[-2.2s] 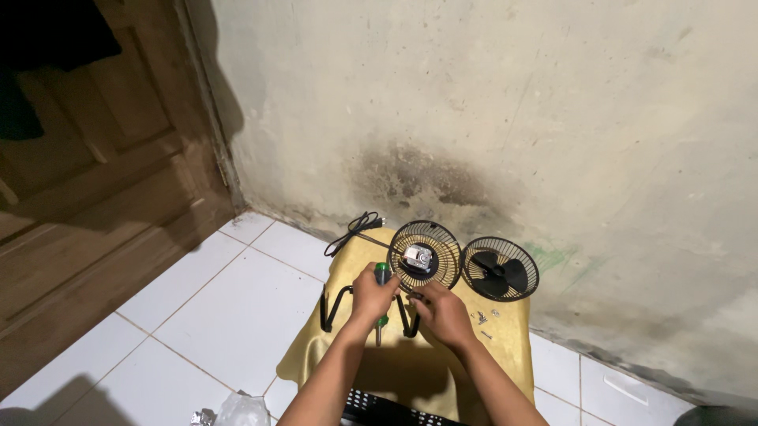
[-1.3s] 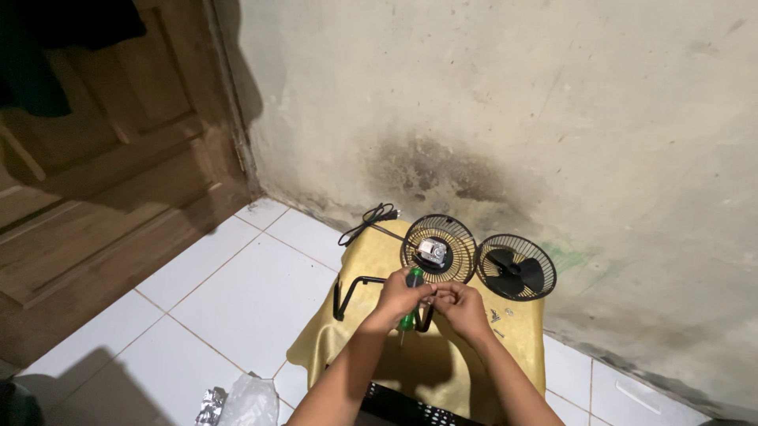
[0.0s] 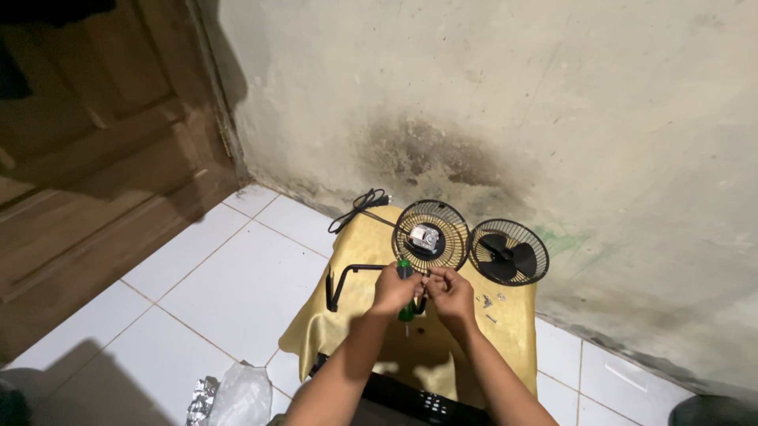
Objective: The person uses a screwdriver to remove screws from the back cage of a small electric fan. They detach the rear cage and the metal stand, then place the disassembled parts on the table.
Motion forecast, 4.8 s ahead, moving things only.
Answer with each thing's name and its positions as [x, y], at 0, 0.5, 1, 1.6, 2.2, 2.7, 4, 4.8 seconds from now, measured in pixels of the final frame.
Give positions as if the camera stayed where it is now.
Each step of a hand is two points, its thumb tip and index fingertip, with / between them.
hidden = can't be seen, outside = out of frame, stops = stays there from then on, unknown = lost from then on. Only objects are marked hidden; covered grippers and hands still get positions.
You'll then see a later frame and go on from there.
green and black screwdriver: [405, 291] [398, 289] [392, 287] [381, 283] [379, 280] [380, 280] [384, 283] [417, 267]
left hand: [420, 274]/[414, 274] [413, 273]/[407, 271] [410, 270]/[403, 265] [402, 264]/[394, 262] [399, 262]/[390, 258] [400, 262]/[392, 260] [403, 264]/[396, 261] [389, 236]/[419, 242]
right hand: [426, 280]/[426, 270] [449, 314]/[447, 304] [436, 300]/[438, 280] [455, 285]/[447, 280] [428, 278]/[431, 274] [476, 283]/[473, 283] [477, 289]/[479, 284] [416, 286]/[427, 255]

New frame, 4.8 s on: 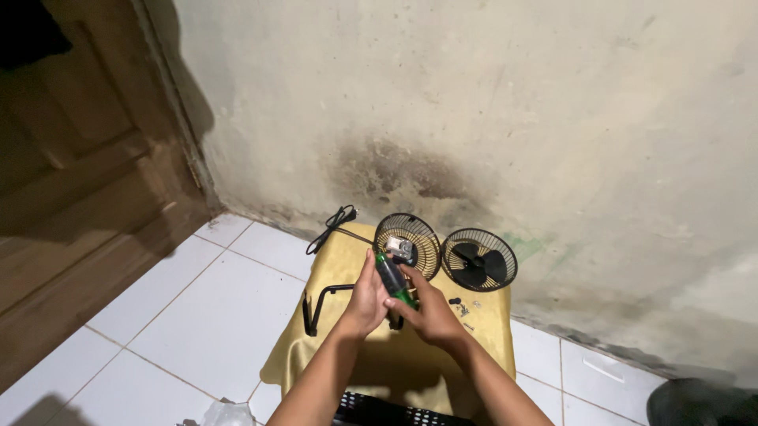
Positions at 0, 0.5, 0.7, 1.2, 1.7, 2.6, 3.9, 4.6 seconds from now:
green and black screwdriver: [394, 282] [437, 295] [415, 292] [451, 267] [453, 258] [473, 261] [467, 265] [482, 261]
black metal fan stand: [347, 288] [347, 288] [352, 292] [356, 322] [347, 330] [382, 357] [431, 315] [460, 317]
left hand: [365, 253]/[394, 257] [316, 270]/[307, 249] [319, 302]/[316, 293] [326, 266]/[318, 253] [418, 292]/[427, 290] [391, 246]/[422, 253] [375, 248]/[385, 233] [397, 264]/[394, 295]
right hand: [394, 300]/[403, 269] [423, 310]/[428, 298] [402, 305]/[407, 292] [423, 271]/[433, 272] [425, 261]/[431, 263] [464, 251]/[459, 253] [465, 257]/[466, 260] [483, 255]/[484, 255]

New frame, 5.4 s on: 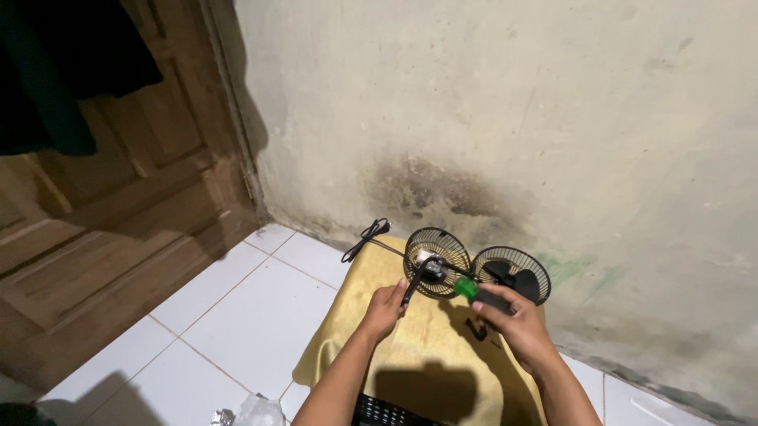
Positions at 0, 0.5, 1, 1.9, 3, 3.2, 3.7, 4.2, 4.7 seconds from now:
green and black screwdriver: [480, 296] [453, 319] [451, 319] [441, 318] [439, 315] [441, 313] [442, 304] [440, 294] [439, 290]
black metal fan stand: [456, 272] [453, 276] [462, 276] [461, 276] [467, 276] [465, 273] [460, 257] [452, 244] [450, 241]
left hand: [404, 281]/[406, 307] [408, 285]/[413, 299] [413, 287]/[418, 300] [416, 286]/[418, 300] [421, 285]/[424, 299] [419, 282]/[419, 297] [412, 274]/[418, 286] [406, 267]/[413, 280] [406, 264]/[414, 277]
right hand: [478, 306]/[478, 288] [449, 333]/[455, 312] [449, 334]/[452, 309] [436, 336]/[449, 308] [453, 328]/[442, 310] [451, 330]/[456, 301] [432, 310]/[461, 290] [439, 309]/[450, 280] [450, 289]/[466, 272]

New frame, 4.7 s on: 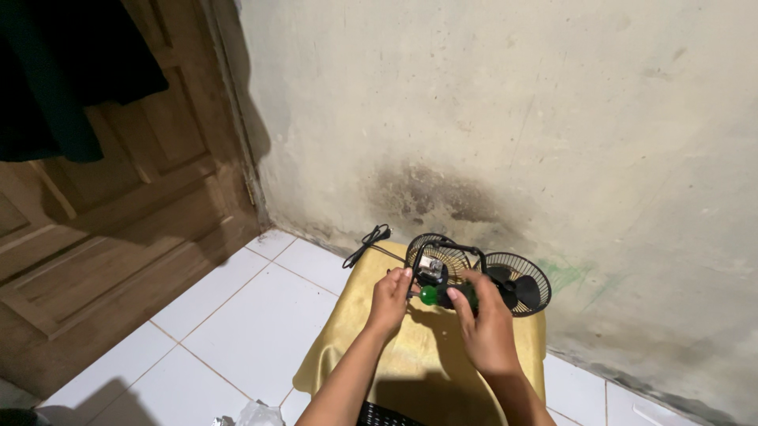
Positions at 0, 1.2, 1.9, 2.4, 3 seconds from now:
right hand: [453, 295]/[468, 277] [453, 295]/[465, 285] [455, 310]/[447, 287] [445, 304]/[459, 275] [463, 289]/[478, 259]

